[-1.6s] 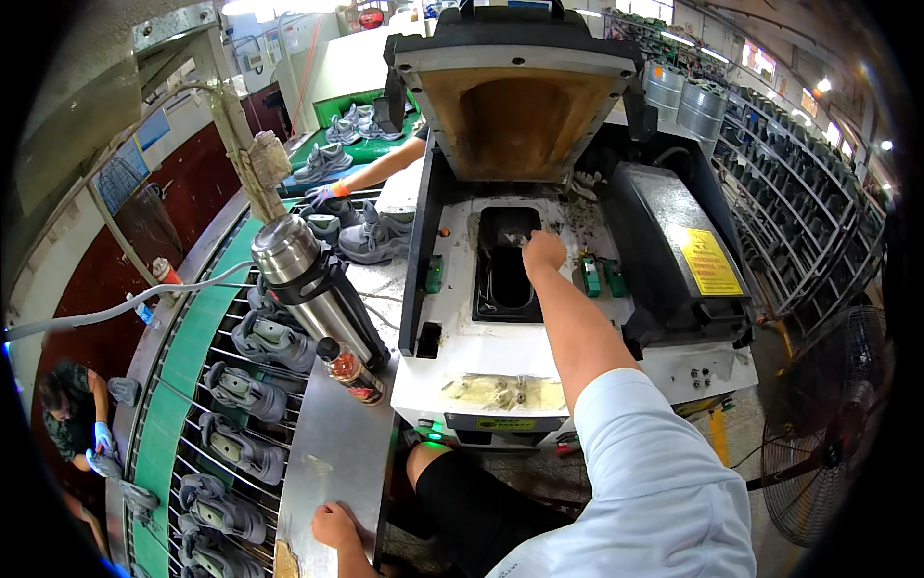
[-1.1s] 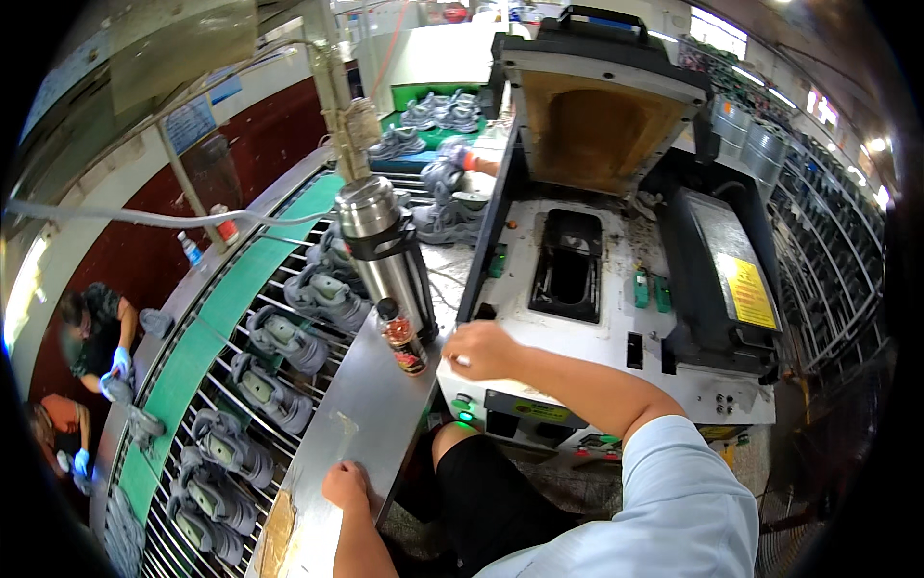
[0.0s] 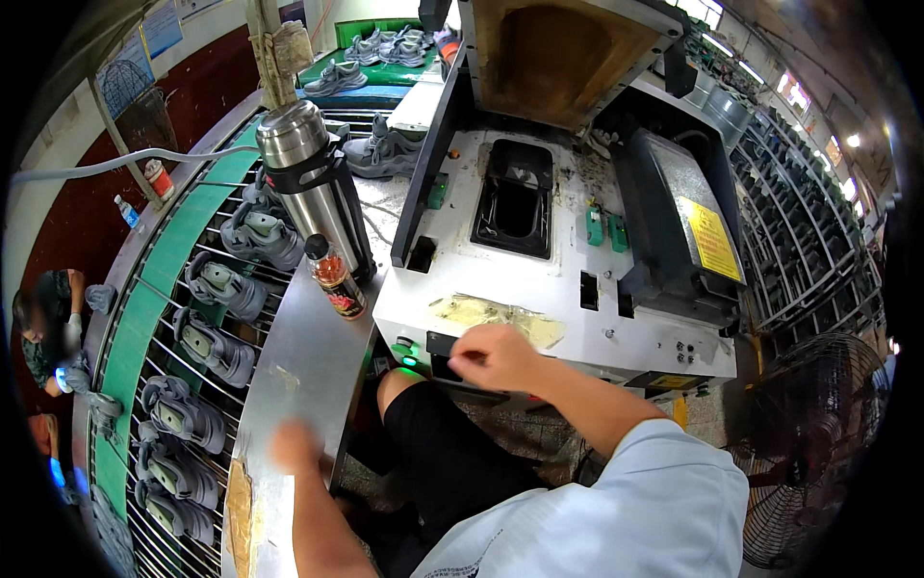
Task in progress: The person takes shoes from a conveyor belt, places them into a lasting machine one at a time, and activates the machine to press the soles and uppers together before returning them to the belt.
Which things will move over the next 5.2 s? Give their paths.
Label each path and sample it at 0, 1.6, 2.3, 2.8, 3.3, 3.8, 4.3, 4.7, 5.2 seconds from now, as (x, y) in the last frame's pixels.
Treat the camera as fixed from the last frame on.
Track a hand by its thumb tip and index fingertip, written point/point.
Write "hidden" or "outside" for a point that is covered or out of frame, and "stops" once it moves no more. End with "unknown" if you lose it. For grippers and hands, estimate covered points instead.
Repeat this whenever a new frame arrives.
gray sneaker: hidden hidden hidden (698, 243) (698, 243) (698, 243) (675, 222) (720, 258) (252, 518)
right hand: (457, 368)/(459, 365) (489, 337)/(492, 337) (491, 332)/(493, 330) (492, 330)/(494, 329) (493, 325)/(496, 326) (606, 269)/(613, 253) (671, 218)/(697, 199) (711, 269)/(740, 264) (352, 531)/(304, 493)

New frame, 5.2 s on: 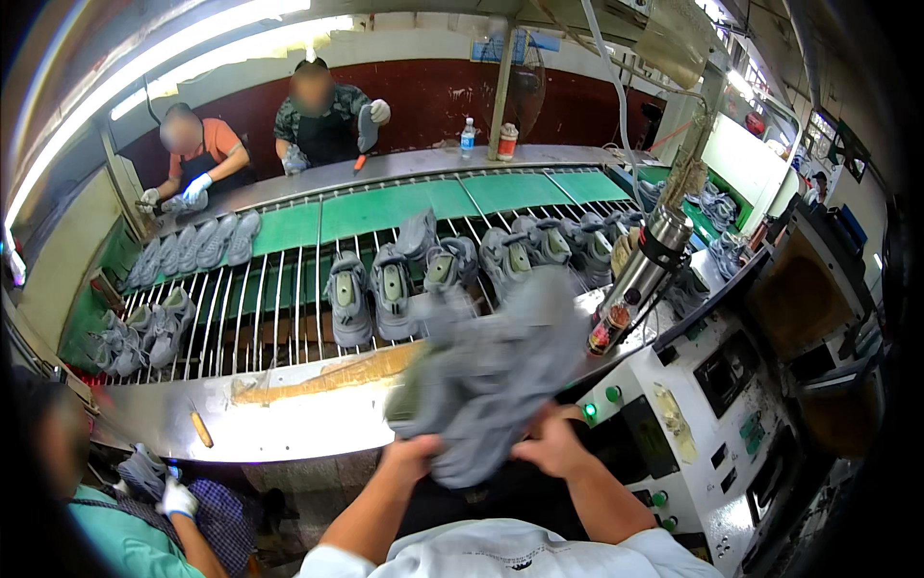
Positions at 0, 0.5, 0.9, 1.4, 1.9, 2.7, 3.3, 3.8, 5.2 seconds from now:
gray sneaker: (484, 373) (286, 396) (298, 313) (324, 304) stops
gray sneaker: (417, 234) (417, 234) (417, 234) (439, 222) (446, 217) (623, 382) (785, 485) (788, 462) (781, 481)
left hand: (438, 443)/(444, 402) (298, 432)/(264, 418) (301, 339)/(277, 328) (421, 223)/(396, 226) (421, 220)/(404, 210) (536, 406)/(565, 402) (573, 485)/(572, 486) (569, 489)/(569, 488) (460, 368)/(454, 372)
right hand: (511, 446)/(511, 399) (526, 431)/(528, 430) (551, 423)/(559, 429) (539, 415)/(548, 420) (551, 411)/(559, 416) (612, 409)/(597, 374) (788, 495)/(807, 486) (790, 446)/(805, 446) (667, 434)/(677, 426)

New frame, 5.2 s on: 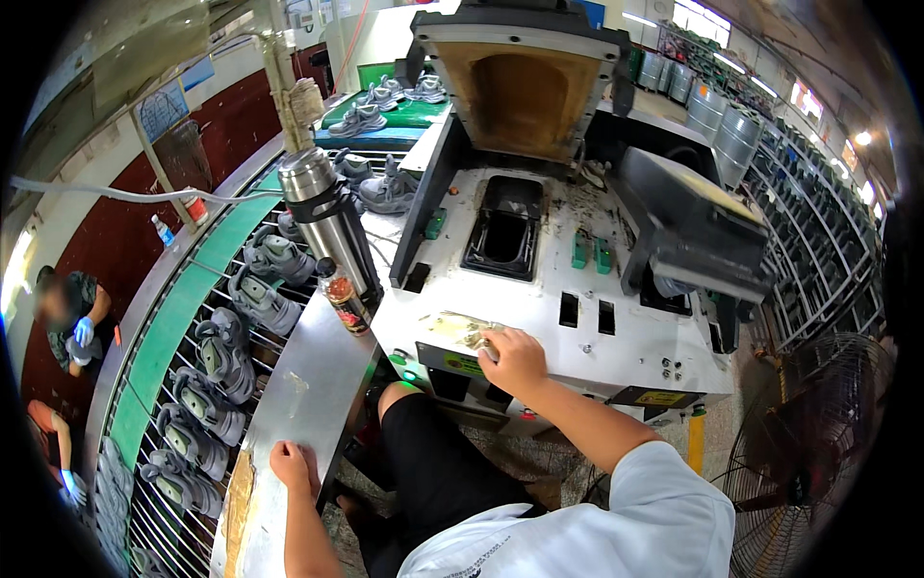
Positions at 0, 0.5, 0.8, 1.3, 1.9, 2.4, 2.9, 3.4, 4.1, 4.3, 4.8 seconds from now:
left hand: (287, 439)/(289, 445) (294, 439)/(295, 446) (295, 439)/(294, 447) (294, 440)/(294, 447) (294, 441)/(294, 448) (294, 440)/(294, 448) (295, 440)/(295, 448) (296, 440)/(296, 447) (191, 399)/(195, 399) (135, 375)/(145, 383) (145, 376)/(158, 391)
right hand: (483, 351)/(489, 333) (490, 353)/(493, 337) (492, 354)/(493, 340) (488, 352)/(491, 351) (488, 341)/(493, 342) (486, 363)/(496, 342) (488, 364)/(498, 340) (493, 361)/(498, 341) (426, 418)/(424, 417) (381, 433)/(381, 432) (374, 438)/(378, 437)

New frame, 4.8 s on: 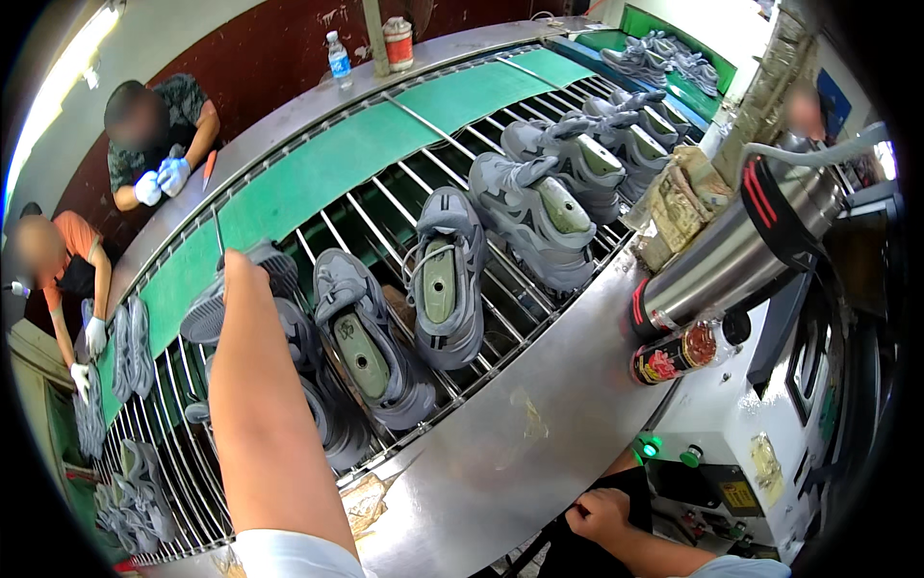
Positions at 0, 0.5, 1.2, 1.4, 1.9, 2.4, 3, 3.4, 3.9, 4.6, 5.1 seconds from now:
gray sneaker: hidden hidden hidden hidden (853, 440) (853, 440) (853, 440) (853, 440) (846, 430) hidden outside
gray sneaker: (238, 292) (228, 283) (203, 277) (225, 496) (703, 569) (823, 434) (811, 328) (832, 345) (832, 345) hidden hidden
left hand: (226, 249)/(238, 272) (236, 244)/(222, 305) (177, 300)/(204, 282) (176, 471)/(220, 417) outside (492, 520)/(475, 523) (496, 531)/(492, 526) (543, 504)/(542, 486) (617, 479)/(631, 461) (552, 570)/(555, 545) outside
right hand: (575, 505)/(580, 505) (571, 510)/(579, 514) (572, 512)/(574, 512) (561, 518)/(563, 516) (715, 564)/(688, 559) (835, 452)/(849, 419) (820, 305)/(831, 304) (817, 369)/(830, 355) (845, 427)/(856, 421) unknown

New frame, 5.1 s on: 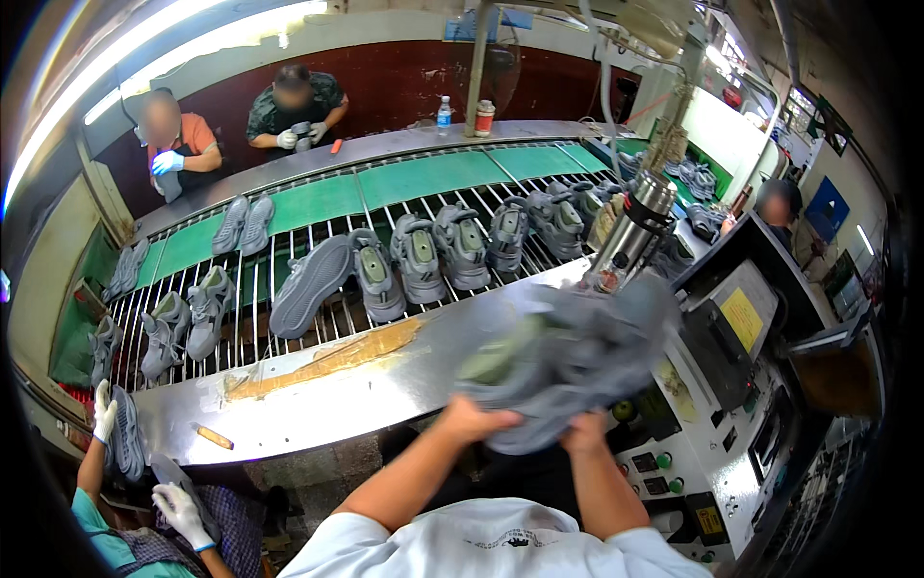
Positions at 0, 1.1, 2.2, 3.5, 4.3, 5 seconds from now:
gray sneaker: (566, 361) (268, 397) hidden hidden hidden (429, 287)
gray sneaker: (312, 286) (317, 278) (815, 443) (802, 424) (802, 424) hidden
left hand: (514, 425)/(503, 373) (293, 458)/(254, 447) (447, 362)/(439, 352) (621, 484)/(619, 482) (557, 370)/(548, 369) (507, 343)/(500, 347)
right hand: (563, 424)/(567, 384) (328, 260)/(331, 251) (817, 439)/(826, 439) (752, 495)/(754, 494) (707, 439)/(712, 435) (706, 441)/(707, 442)

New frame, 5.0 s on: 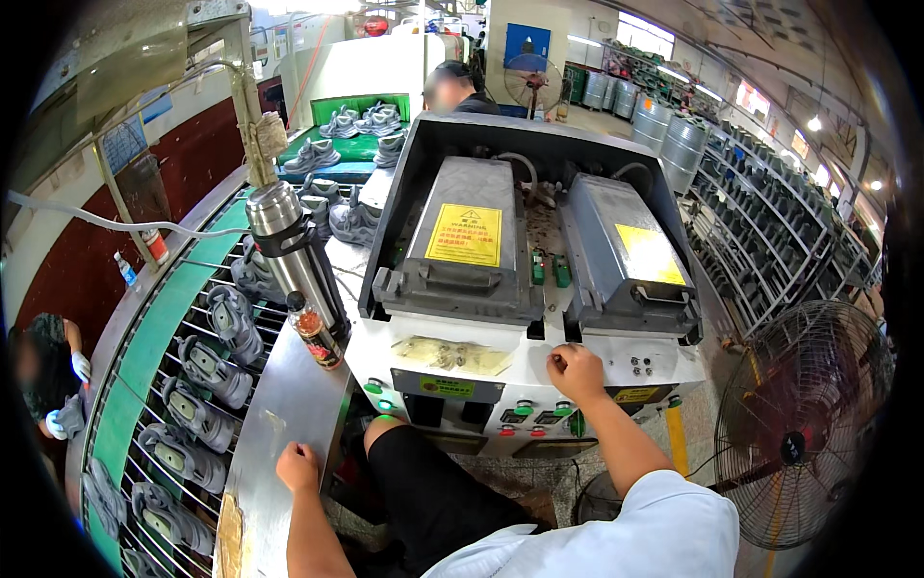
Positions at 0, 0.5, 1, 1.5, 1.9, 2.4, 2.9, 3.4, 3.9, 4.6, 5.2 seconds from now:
gray sneaker: hidden (473, 238) (473, 238) (473, 238) (473, 238) (473, 238) (473, 238) (473, 238) (465, 238) (505, 227) (237, 533)
left hand: (301, 446)/(301, 454) (302, 447)/(301, 455) (302, 447)/(302, 455) (301, 448)/(301, 456) (302, 449)/(302, 456) (302, 449)/(303, 457) (302, 449)/(302, 457) (302, 448)/(302, 456) (307, 449)/(306, 456) (324, 452)/(323, 456) outside/(257, 577)
right hand: (553, 360)/(556, 358) (551, 364)/(552, 360) (550, 367)/(549, 359) (552, 365)/(552, 358) (555, 359)/(559, 357) (553, 365)/(554, 352) (550, 372)/(548, 360) (549, 375)/(545, 365) (465, 224)/(482, 201) (499, 218)/(533, 189) (290, 518)/(261, 508)

